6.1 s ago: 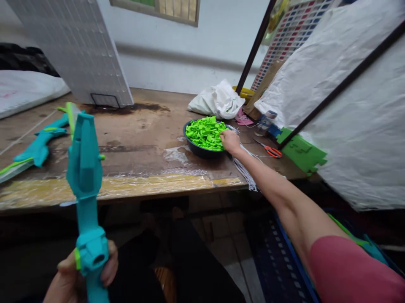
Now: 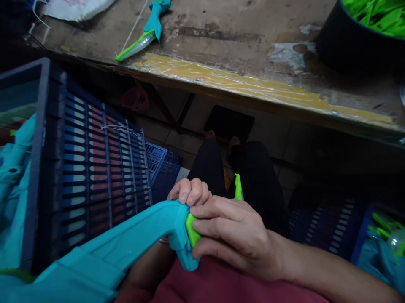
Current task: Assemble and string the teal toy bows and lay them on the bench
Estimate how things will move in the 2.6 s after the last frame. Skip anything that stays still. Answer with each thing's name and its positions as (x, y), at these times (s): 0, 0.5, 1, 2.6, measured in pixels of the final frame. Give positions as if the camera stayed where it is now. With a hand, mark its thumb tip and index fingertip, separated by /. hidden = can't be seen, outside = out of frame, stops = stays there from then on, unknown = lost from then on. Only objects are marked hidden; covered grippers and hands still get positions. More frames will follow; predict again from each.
teal and green toy bow: (182, 231) (185, 220) (195, 197) (243, 143)
small green plastic cap: (192, 229) (195, 213) (200, 188) hidden
left hand: (183, 186)/(181, 202) (168, 194)/(183, 191) (183, 201)/(190, 178) (255, 158)/(238, 152)
right hand: (193, 259)/(193, 232) (195, 242)/(195, 210) (191, 217)/(198, 188) outside

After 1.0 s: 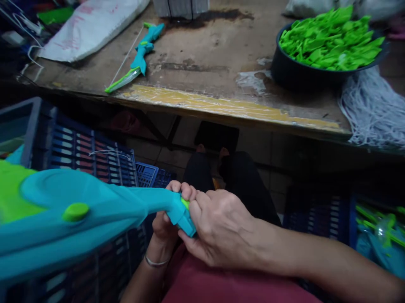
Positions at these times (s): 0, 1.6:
teal and green toy bow: (180, 212) (221, 156)
left hand: (168, 218)/(176, 194) (232, 169)/(219, 165)
right hand: (177, 233)/(184, 203) (371, 126)/(367, 131)

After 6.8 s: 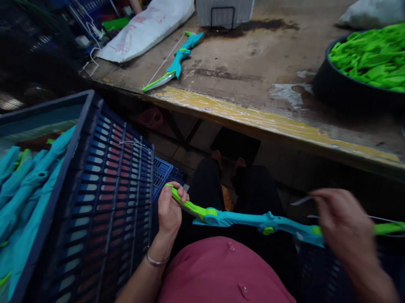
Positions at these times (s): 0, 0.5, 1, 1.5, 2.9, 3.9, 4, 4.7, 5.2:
teal and green toy bow: (268, 224) (252, 237) (236, 235) (241, 224) (246, 235) (245, 238) (245, 238) (246, 236) (246, 233)
white bowstring: hidden (266, 242) (255, 240) (256, 225) (271, 204) (270, 206) (269, 207) (269, 209) (278, 208)
left hand: (169, 185)/(179, 187) (157, 218)/(174, 219) (158, 223)/(176, 220) (171, 195)/(187, 199) (194, 195)/(197, 198) (196, 194)/(199, 203) (197, 193)/(199, 204) (197, 188)/(197, 202) (196, 186)/(195, 203)

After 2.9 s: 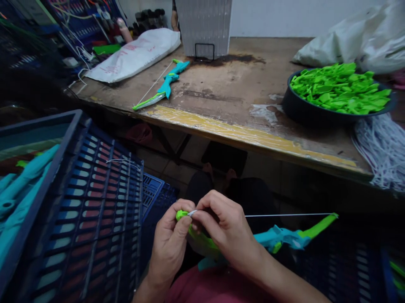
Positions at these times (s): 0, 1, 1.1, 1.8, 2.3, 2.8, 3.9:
teal and green toy bow: (244, 251) (243, 254) (243, 253) (243, 251) (244, 248) (252, 251) (256, 257)
white bowstring: (263, 215) (262, 218) (262, 218) (262, 220) (269, 218) (283, 225) (255, 226)
left hand: (190, 213)/(193, 216) (192, 211)/(195, 221) (193, 211)/(195, 222) (193, 205)/(193, 220) (191, 203)/(191, 221) (196, 204)/(195, 222) (201, 203)/(198, 220)
right hand: (194, 209)/(197, 216) (199, 214)/(193, 218) (200, 216)/(194, 220) (193, 218)/(191, 217) (218, 221)/(219, 231) (231, 225)/(230, 233) (240, 232)/(237, 221)

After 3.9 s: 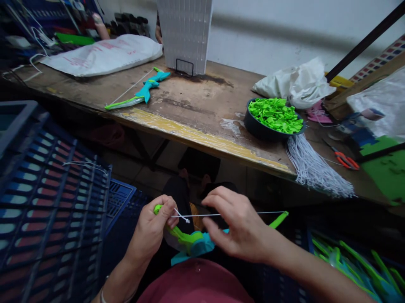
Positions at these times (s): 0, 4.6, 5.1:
teal and green toy bow: (218, 239) (153, 87) (153, 87)
right hand: (206, 218)/(204, 210) (238, 150)/(241, 149) (267, 115)/(271, 112)

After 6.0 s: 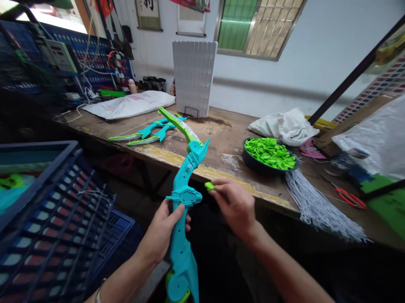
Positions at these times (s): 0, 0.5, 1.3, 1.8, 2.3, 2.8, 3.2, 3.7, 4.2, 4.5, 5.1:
teal and green toy bow: (185, 197) (191, 208) (189, 216) (188, 202) (181, 192) (185, 193) (194, 203) (199, 212) (198, 222) (197, 231) (198, 221)
small green plastic cap: (209, 186) (195, 211) (196, 219) (189, 204) (176, 190) hidden hidden hidden hidden hidden hidden
small green plastic cap: hidden hidden hidden hidden hidden (235, 162) (200, 210) (206, 221) (202, 231) (200, 242) (201, 229)
left hand: (188, 203)/(184, 202) (196, 216)/(194, 215) (192, 217)/(189, 215) (187, 201)/(185, 210) (177, 188)/(184, 187) (182, 197)/(185, 208) (201, 212)/(201, 215) (206, 226)/(206, 223) (203, 236)/(204, 231) (202, 248)/(201, 241) (202, 232)/(198, 238)
right hand: (215, 188)/(213, 189) (205, 220)/(197, 218) (196, 221)/(197, 212) (212, 193)/(211, 191) (259, 155)/(262, 154) (239, 161)/(234, 158) (208, 207)/(200, 204) (213, 221)/(206, 220) (212, 234)/(218, 214) (204, 250)/(211, 217) (206, 234)/(210, 216)

